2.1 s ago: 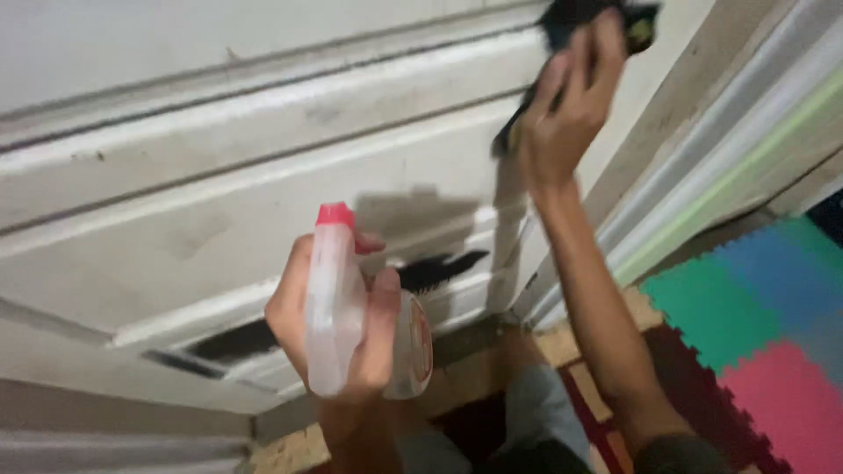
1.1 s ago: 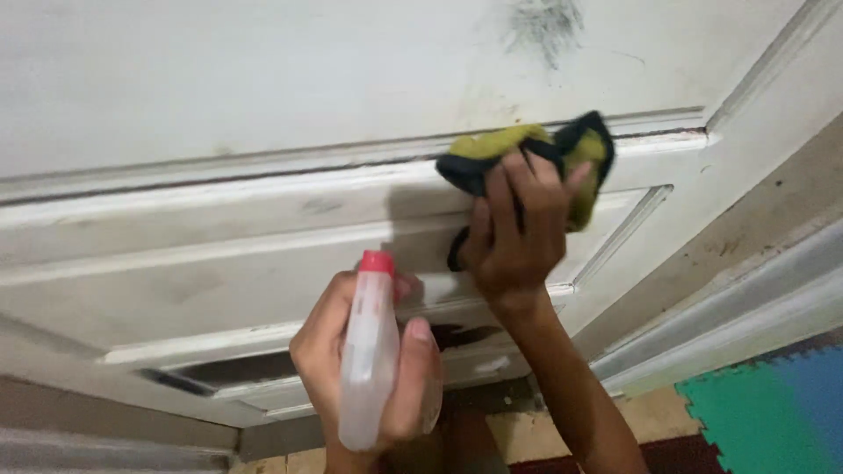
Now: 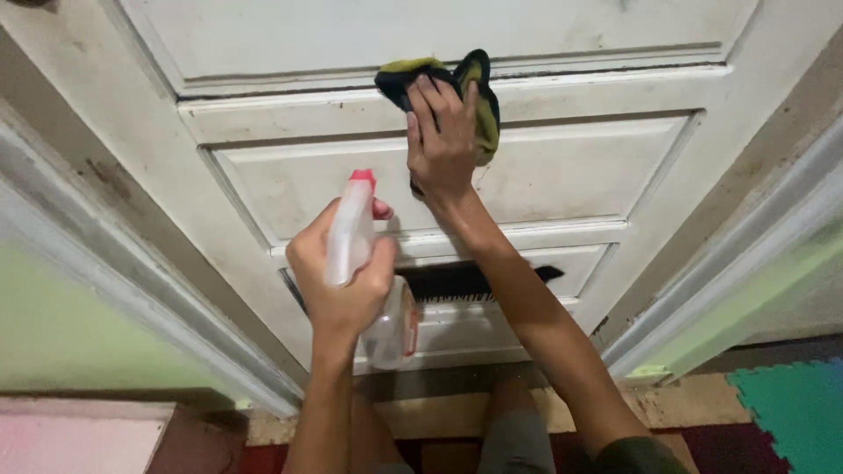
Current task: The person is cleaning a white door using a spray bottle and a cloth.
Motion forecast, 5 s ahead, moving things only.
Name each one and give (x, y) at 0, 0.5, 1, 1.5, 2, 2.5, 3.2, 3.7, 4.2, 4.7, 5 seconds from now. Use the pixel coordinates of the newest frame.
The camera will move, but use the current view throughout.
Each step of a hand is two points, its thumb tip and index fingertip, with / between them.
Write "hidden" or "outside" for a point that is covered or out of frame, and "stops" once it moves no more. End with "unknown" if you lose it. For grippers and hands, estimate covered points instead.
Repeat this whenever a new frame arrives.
translucent spray bottle with red nozzle: (369, 267) (320, 290) (314, 282) (295, 284) (259, 294) (200, 283) (212, 245) (213, 264) (309, 253) (305, 263) (260, 281)
dark grey and yellow cloth: (448, 103) (500, 100) (586, 101) (379, 110) (506, 110) (303, 116) (291, 108) (267, 122) (493, 110) (501, 104) (381, 104)
left hand: (384, 232)/(382, 199) (333, 260)/(324, 207) (333, 260)/(326, 206) (311, 264)/(305, 211) (278, 272)/(270, 220) (218, 259)/(204, 216) (220, 202)/(217, 195) (226, 233)/(209, 192) (319, 227)/(314, 188) (317, 243)/(312, 211) (276, 254)/(266, 225)
right hand: (418, 109)/(418, 82) (466, 98)/(473, 73) (541, 75)/(571, 38) (346, 121)/(345, 103) (471, 97)/(473, 102) (281, 123)/(277, 114) (268, 123)/(257, 107) (245, 133)/(218, 121) (468, 111)/(463, 102) (483, 110)/(475, 100) (345, 119)/(334, 110)

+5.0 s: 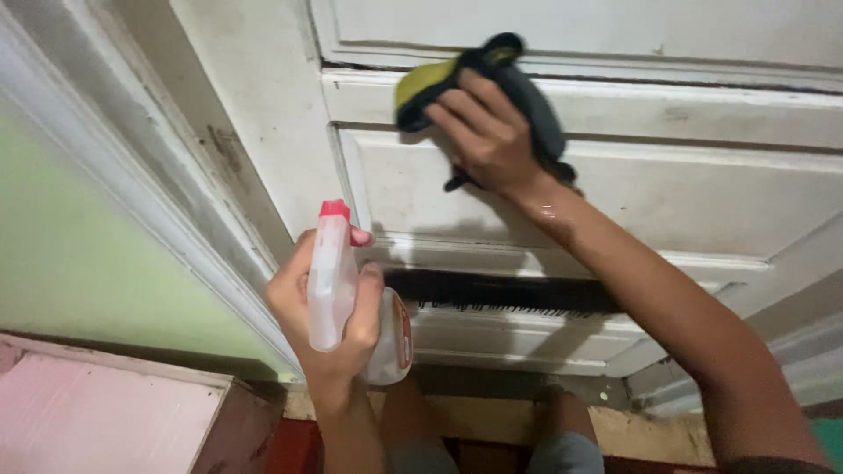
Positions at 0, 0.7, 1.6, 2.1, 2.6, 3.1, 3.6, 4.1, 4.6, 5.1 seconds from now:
translucent spray bottle with red nozzle: (349, 296) (389, 309) (285, 330) (279, 305) (418, 342) (482, 371) (497, 393) (454, 357) (398, 340) (338, 288)
dark grey and yellow cloth: (490, 103) (582, 116) (341, 51) (333, 106) (416, 251) (467, 340) (457, 368) (415, 348) (355, 321) (302, 281)
left hand: (368, 268)/(362, 233) (408, 284)/(408, 243) (303, 298)/(297, 259) (285, 284)/(275, 231) (429, 310)/(428, 290) (511, 365)/(477, 310) (456, 374)/(468, 370) (411, 332)/(428, 311) (331, 315)/(350, 322) (264, 277)/(289, 268)
right hand: (443, 113)/(435, 103) (544, 118)/(532, 102) (282, 71)/(262, 3) (287, 105)/(246, 84) (439, 309)/(422, 286) (450, 405)/(490, 333) (471, 380)/(493, 348) (425, 345)/(441, 309) (384, 324)/(400, 282) (308, 256)/(309, 225)

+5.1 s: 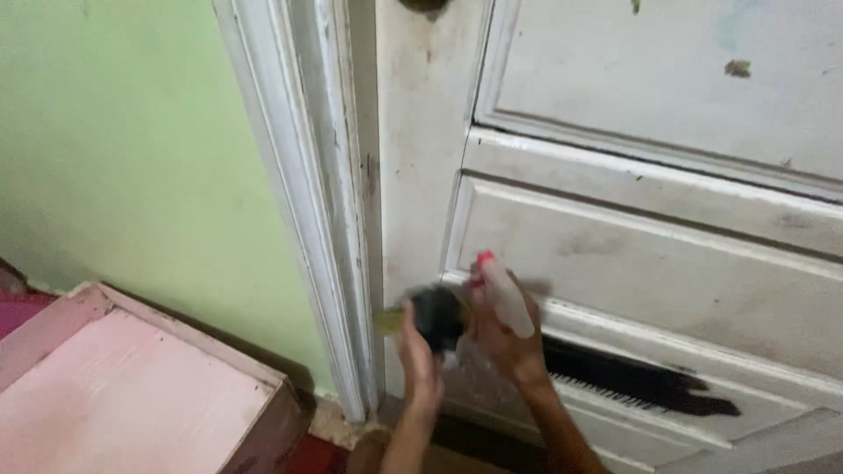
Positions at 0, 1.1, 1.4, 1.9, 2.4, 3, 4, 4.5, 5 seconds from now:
translucent spray bottle with red nozzle: (498, 329) (562, 152) (578, 152) (560, 168) (550, 176) (548, 183) (582, 230) (590, 260) (630, 250)
dark grey and yellow cloth: (428, 317) (428, 93) outside (393, 87) (448, 34) (452, 109) (421, 87) (445, 128) (451, 82)
right hand: (479, 294)/(480, 268) (542, 82)/(513, 88) (565, 74)/(531, 82) (543, 101)/(516, 98) (536, 114)/(505, 120) (537, 114)/(508, 115) (570, 163)/(544, 162) (587, 188)/(560, 182) (627, 197)/(589, 189)

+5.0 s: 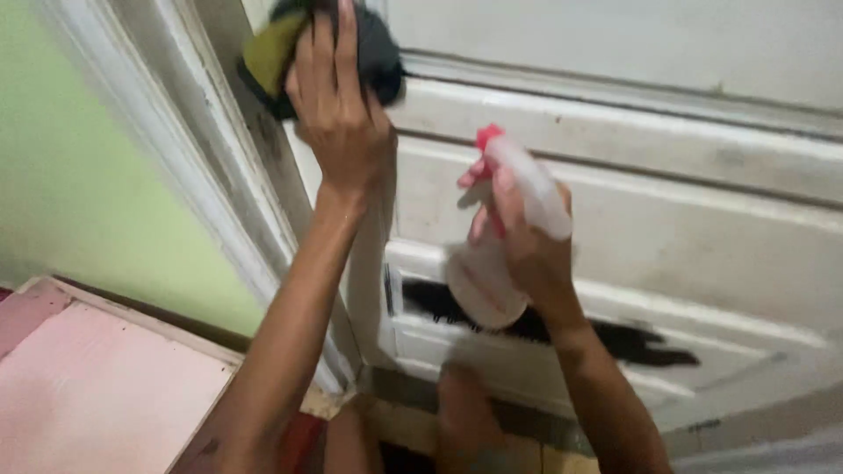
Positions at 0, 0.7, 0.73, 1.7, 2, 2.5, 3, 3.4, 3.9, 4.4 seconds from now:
translucent spray bottle with red nozzle: (507, 230) (459, 210) (455, 214) (419, 207) (423, 254) (431, 261) (444, 272) (444, 268) (446, 274) (453, 287)
dark grey and yellow cloth: (323, 59) (281, 89) (275, 87) (321, 138) (307, 77) (278, 73) (291, 61) (337, 57) (334, 136) (312, 104)
left hand: (355, 74)/(337, 11) (308, 111)/(294, 46) (306, 111)/(290, 43) (328, 171)/(325, 107) (330, 125)/(314, 54) (315, 106)/(263, 24) (325, 91)/(296, 16) (357, 95)/(348, 19) (367, 165)/(365, 110) (345, 138)/(321, 72)
right hand: (496, 176)/(470, 168) (457, 171)/(426, 142) (455, 172)/(424, 145) (401, 153)/(395, 135) (401, 203)/(402, 183) (414, 211)/(409, 200) (434, 220)/(429, 209) (436, 218)/(430, 207) (435, 224)/(429, 209) (444, 238)/(434, 227)

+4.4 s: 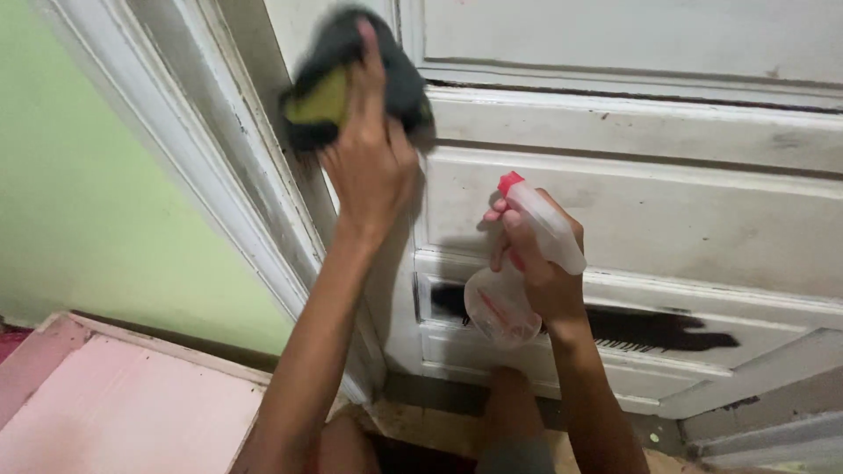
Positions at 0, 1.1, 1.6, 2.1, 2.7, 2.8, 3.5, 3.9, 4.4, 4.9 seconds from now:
translucent spray bottle with red nozzle: (523, 263) (557, 320) (593, 346) (584, 340) (566, 303) (536, 285) (665, 290) (739, 307) (770, 308) (775, 313)
dark grey and yellow cloth: (353, 86) (434, 180) (393, 138) (429, 158) (361, 188) (366, 188) (448, 193) (493, 195) (573, 196) (606, 228)
left hand: (385, 120)/(366, 48) (472, 184)/(464, 143) (421, 161)/(428, 111) (450, 169)/(440, 127) (390, 202)/(367, 139) (388, 205)/(367, 145) (489, 206)/(470, 155) (523, 206)/(510, 165) (614, 216)/(611, 161) (636, 206)/(639, 169)
right hand: (509, 214)/(493, 204) (560, 276)/(549, 254) (596, 322)/(577, 283) (581, 295)/(567, 281) (550, 256)/(532, 247) (518, 242)/(501, 242) (659, 242)/(635, 259) (740, 254)/(712, 269) (775, 260)/(742, 256) (770, 266)/(736, 275)

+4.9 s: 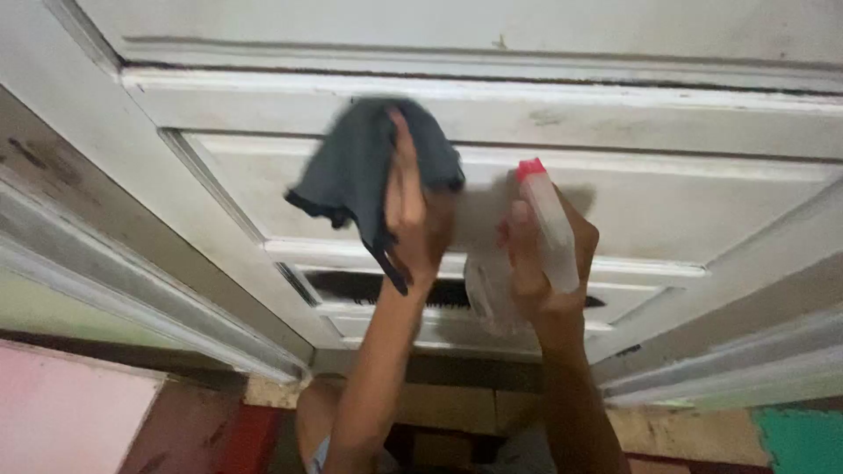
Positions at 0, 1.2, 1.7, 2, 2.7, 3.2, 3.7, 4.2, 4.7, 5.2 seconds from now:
translucent spray bottle with red nozzle: (529, 253) (593, 243) (606, 252) (625, 272) (622, 278) (618, 273) (614, 278) (626, 282) (618, 282) (614, 279)
dark grey and yellow cloth: (373, 171) (392, 127) (441, 170) (504, 150) (436, 140) (428, 164) (448, 160) (441, 172) (427, 165) (394, 169)
left hand: (414, 143)/(387, 98) (428, 143)/(432, 45) (476, 165)/(499, 113) (497, 184)/(523, 137) (484, 183)/(495, 131) (465, 173)/(457, 125) (493, 180)/(487, 135) (456, 189)/(471, 138) (432, 186)/(440, 143) (434, 183)/(433, 155)
right hand: (519, 202)/(505, 214) (599, 179)/(579, 199) (620, 190)/(603, 206) (647, 206)/(619, 211) (631, 219)/(610, 234) (631, 212)/(618, 223) (625, 225)/(609, 231) (634, 230)/(613, 228) (631, 229)/(610, 230) (624, 228)/(602, 234)

